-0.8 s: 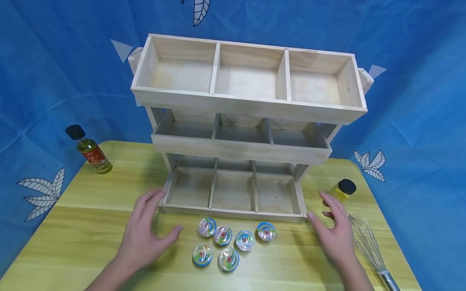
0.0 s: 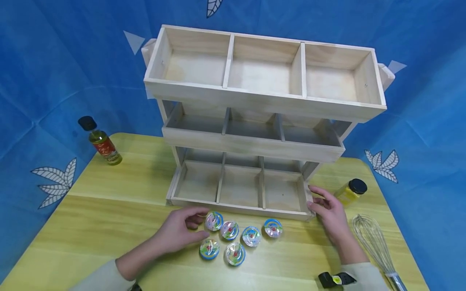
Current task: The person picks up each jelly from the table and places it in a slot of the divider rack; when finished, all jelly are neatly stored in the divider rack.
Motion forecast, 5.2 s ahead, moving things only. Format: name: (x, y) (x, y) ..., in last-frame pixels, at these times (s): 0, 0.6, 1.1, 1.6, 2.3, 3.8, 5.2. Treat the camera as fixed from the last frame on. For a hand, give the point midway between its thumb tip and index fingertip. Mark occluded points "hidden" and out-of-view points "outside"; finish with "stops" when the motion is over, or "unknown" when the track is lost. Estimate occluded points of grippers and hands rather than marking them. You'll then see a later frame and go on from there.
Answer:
pink jelly cup: (214, 221) (214, 221) (214, 221) (215, 221) (210, 222) (203, 191) (214, 172)
left hand: (211, 221) (217, 223) (216, 222) (216, 222) (211, 223) (204, 192) (214, 173)

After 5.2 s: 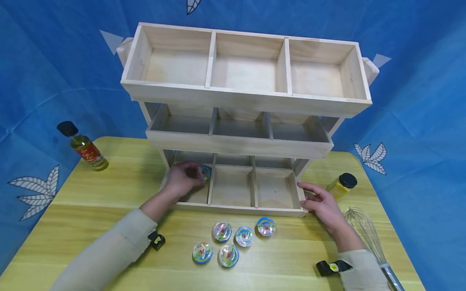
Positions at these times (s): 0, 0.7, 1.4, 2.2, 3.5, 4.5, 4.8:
yellow jelly cup: (202, 253) (202, 253) (202, 253) (202, 253) (204, 254) (193, 226) (192, 215)
left hand: (205, 173) (206, 178) (196, 176) (203, 230) (208, 252) (197, 225) (195, 215)

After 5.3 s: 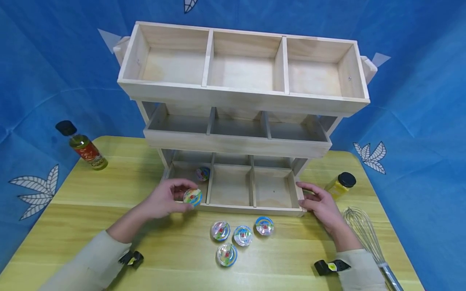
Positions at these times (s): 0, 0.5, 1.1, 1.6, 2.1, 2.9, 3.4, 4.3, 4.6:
left hand: (196, 198) (200, 189) (202, 190) (199, 191) (202, 192) (203, 191) (207, 202) (221, 227) (222, 230)

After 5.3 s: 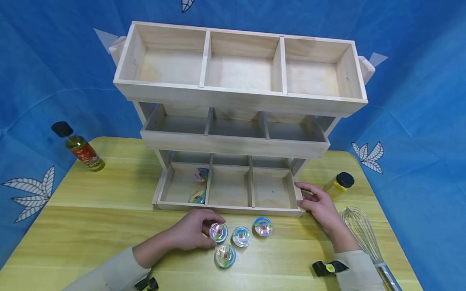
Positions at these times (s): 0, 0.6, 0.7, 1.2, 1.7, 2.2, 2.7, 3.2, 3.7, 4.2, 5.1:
pink jelly cup: (218, 232) (217, 227) (218, 225) (225, 209) (233, 188) (242, 177) (243, 174) (243, 177) stops
left hand: (222, 234) (221, 228) (222, 226) (228, 210) (235, 190) (245, 178) (246, 175) (245, 178) (246, 179) (244, 179) (232, 184)

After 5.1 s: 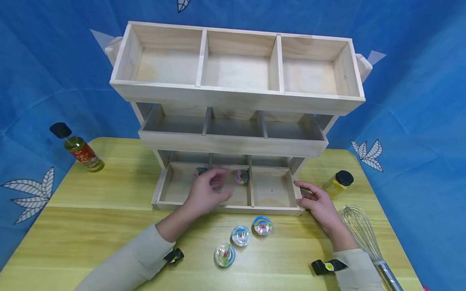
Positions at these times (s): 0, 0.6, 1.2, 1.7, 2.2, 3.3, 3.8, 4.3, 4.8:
yellow jelly cup: (224, 255) (224, 255) (224, 255) (225, 256) (226, 255) (230, 228) (237, 206) (244, 192) (245, 194)
left hand: (231, 183) (221, 237) (224, 256) (229, 257) (230, 256) (233, 229) (240, 207) (248, 194) (248, 194)

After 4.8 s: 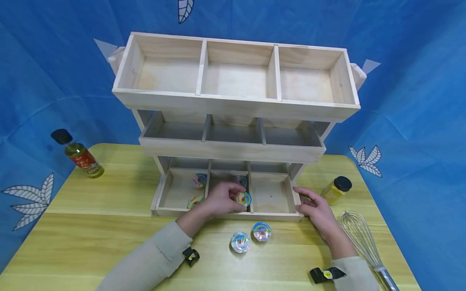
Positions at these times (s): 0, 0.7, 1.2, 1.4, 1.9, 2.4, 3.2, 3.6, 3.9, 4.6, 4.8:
left hand: (247, 200) (245, 201) (245, 202) (245, 202) (245, 200) (239, 199) (245, 238) (245, 244) stops

